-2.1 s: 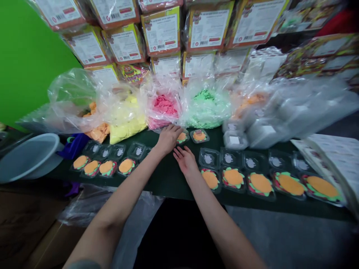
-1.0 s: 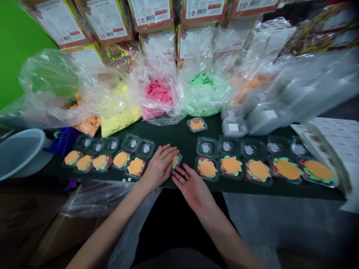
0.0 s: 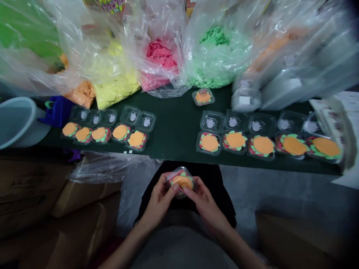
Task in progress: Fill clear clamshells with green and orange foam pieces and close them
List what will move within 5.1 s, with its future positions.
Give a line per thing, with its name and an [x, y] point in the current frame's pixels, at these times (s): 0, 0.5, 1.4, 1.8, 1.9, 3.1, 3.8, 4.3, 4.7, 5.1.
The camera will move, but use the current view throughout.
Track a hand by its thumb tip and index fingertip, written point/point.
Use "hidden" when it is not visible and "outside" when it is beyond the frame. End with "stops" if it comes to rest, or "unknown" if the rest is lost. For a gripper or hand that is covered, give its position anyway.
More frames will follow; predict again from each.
clear clamshell with foam burger: [181, 182] [189, 186] [185, 187] [183, 188] [183, 190] [186, 191] [188, 188] [190, 184] [193, 184] [192, 186]
left hand: [178, 184]/[178, 177] [183, 180]/[182, 176] [179, 174]/[177, 176] [180, 174]/[178, 177] [180, 176]/[179, 178] [190, 180]/[185, 183] [180, 177]/[177, 183] [179, 182]/[177, 189] [182, 182]/[180, 189] [182, 185]/[179, 190]
right hand: [187, 185]/[186, 181] [193, 182]/[191, 173] [194, 180]/[194, 179] [192, 181]/[195, 184] [191, 182]/[193, 184] [179, 194]/[181, 187] [181, 186]/[181, 181] [186, 179]/[184, 176] stops

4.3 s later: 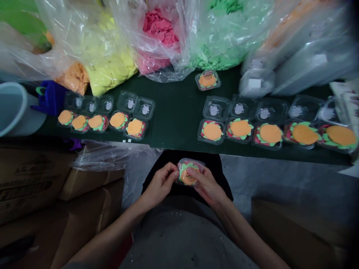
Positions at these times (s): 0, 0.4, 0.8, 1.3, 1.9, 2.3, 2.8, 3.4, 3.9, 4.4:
clear clamshell with foam burger: [190, 173] [193, 173] [192, 175] [192, 174] [193, 164] [195, 160] [184, 152] [181, 141] [179, 100] [182, 81]
left hand: [179, 171]/[177, 178] [181, 171]/[180, 177] [182, 173]/[179, 179] [183, 173]/[183, 182] [180, 167]/[179, 179] [181, 162]/[181, 174] [178, 155]/[175, 149] [174, 144]/[172, 141] [174, 92]/[165, 95] [162, 85]/[162, 77]
right hand: [186, 168]/[184, 165] [188, 169]/[186, 165] [188, 171]/[185, 167] [188, 170]/[186, 166] [192, 158]/[187, 154] [196, 153]/[190, 151] [212, 137]/[188, 140] [207, 130]/[185, 130] [187, 96]/[182, 97] [188, 110]/[182, 108]

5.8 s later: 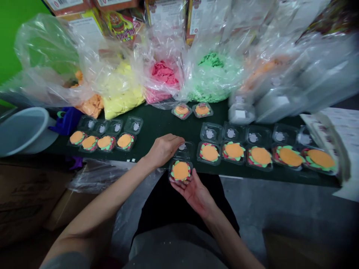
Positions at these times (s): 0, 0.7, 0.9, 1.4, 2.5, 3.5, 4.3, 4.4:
clear clamshell with foam burger: [181, 169] [179, 171] [182, 172] [183, 179] [185, 199] [186, 201] [189, 192] [190, 192]
left hand: [182, 144]/[185, 144] [171, 190]/[184, 180] [171, 196]/[185, 189] [173, 183]/[174, 195] [175, 189]/[166, 201] [186, 184]/[174, 190] [184, 179]/[175, 189] [185, 178]/[176, 187]
right hand: [192, 167]/[179, 170] [196, 163]/[179, 166] [183, 172]/[180, 172] [184, 177]/[178, 177] [190, 182]/[189, 183] [186, 187]/[186, 188] [189, 186]/[186, 182] [189, 187]/[185, 180]

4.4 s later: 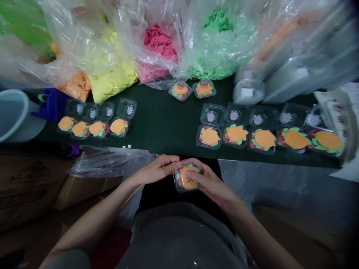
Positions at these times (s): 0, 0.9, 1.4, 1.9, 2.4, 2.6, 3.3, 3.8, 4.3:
clear clamshell with foam burger: [187, 177] [191, 164] [190, 161] [162, 114] [157, 92] stops
clear clamshell with foam burger: [119, 126] [119, 126] [119, 126] [119, 126] [117, 125] [117, 128] [171, 156] stops
left hand: [182, 163]/[172, 173] [179, 166]/[175, 178] [178, 162]/[175, 174] [165, 117]/[158, 110] [129, 102]/[136, 95] [129, 105]/[133, 108] [176, 125]/[180, 127] stops
right hand: [186, 173]/[183, 166] [192, 157]/[191, 155] [191, 155]/[189, 152] [166, 107]/[165, 108] [164, 133]/[161, 129] [154, 160]/[151, 158] [183, 151]/[172, 150] [179, 156]/[173, 156] [185, 152]/[173, 155]

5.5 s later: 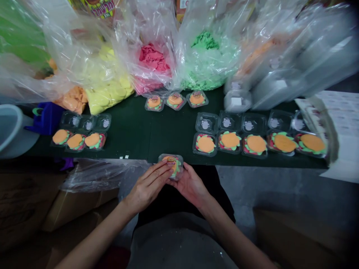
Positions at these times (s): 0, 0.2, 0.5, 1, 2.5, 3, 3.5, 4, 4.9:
clear clamshell with foam burger: [171, 167] [171, 167] [170, 167] [169, 166] [165, 165] [166, 165] [165, 164] [163, 165] [163, 167]
left hand: [164, 183]/[174, 173] [164, 185]/[175, 175] [162, 185]/[173, 176] [163, 182]/[172, 172] [161, 180]/[168, 171] [161, 181]/[169, 173] [161, 180]/[168, 170] [161, 180]/[164, 171] [164, 163]/[165, 154]
right hand: [182, 161]/[170, 161] [184, 160]/[169, 161] [182, 161]/[169, 162] [178, 164]/[170, 164] [176, 166]/[169, 166] [175, 162]/[169, 163] [177, 162]/[169, 164] [174, 159]/[166, 163] [172, 162]/[165, 163]

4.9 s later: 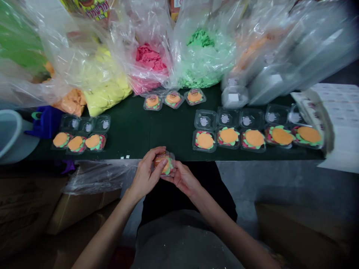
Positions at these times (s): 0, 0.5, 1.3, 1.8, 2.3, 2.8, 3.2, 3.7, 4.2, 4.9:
clear clamshell with foam burger: [164, 164] [165, 165] [166, 166] [169, 168] [177, 168] [186, 185] [195, 188] [197, 184] [199, 174] [196, 178]
left hand: [165, 161]/[166, 152] [168, 172]/[170, 158] [166, 175]/[170, 160] [166, 180]/[158, 159] [164, 171]/[166, 184] [175, 175]/[170, 188] [190, 173]/[182, 183] [184, 180]/[180, 194] [188, 178]/[185, 191] [186, 180]/[182, 191]
right hand: [173, 159]/[166, 161] [172, 162]/[166, 164] [175, 160]/[168, 161] [168, 167]/[166, 164] [178, 167]/[175, 162] [191, 169]/[191, 172] [193, 185]/[189, 176] [199, 177]/[197, 174] [199, 169]/[198, 165] [197, 174]/[195, 169]

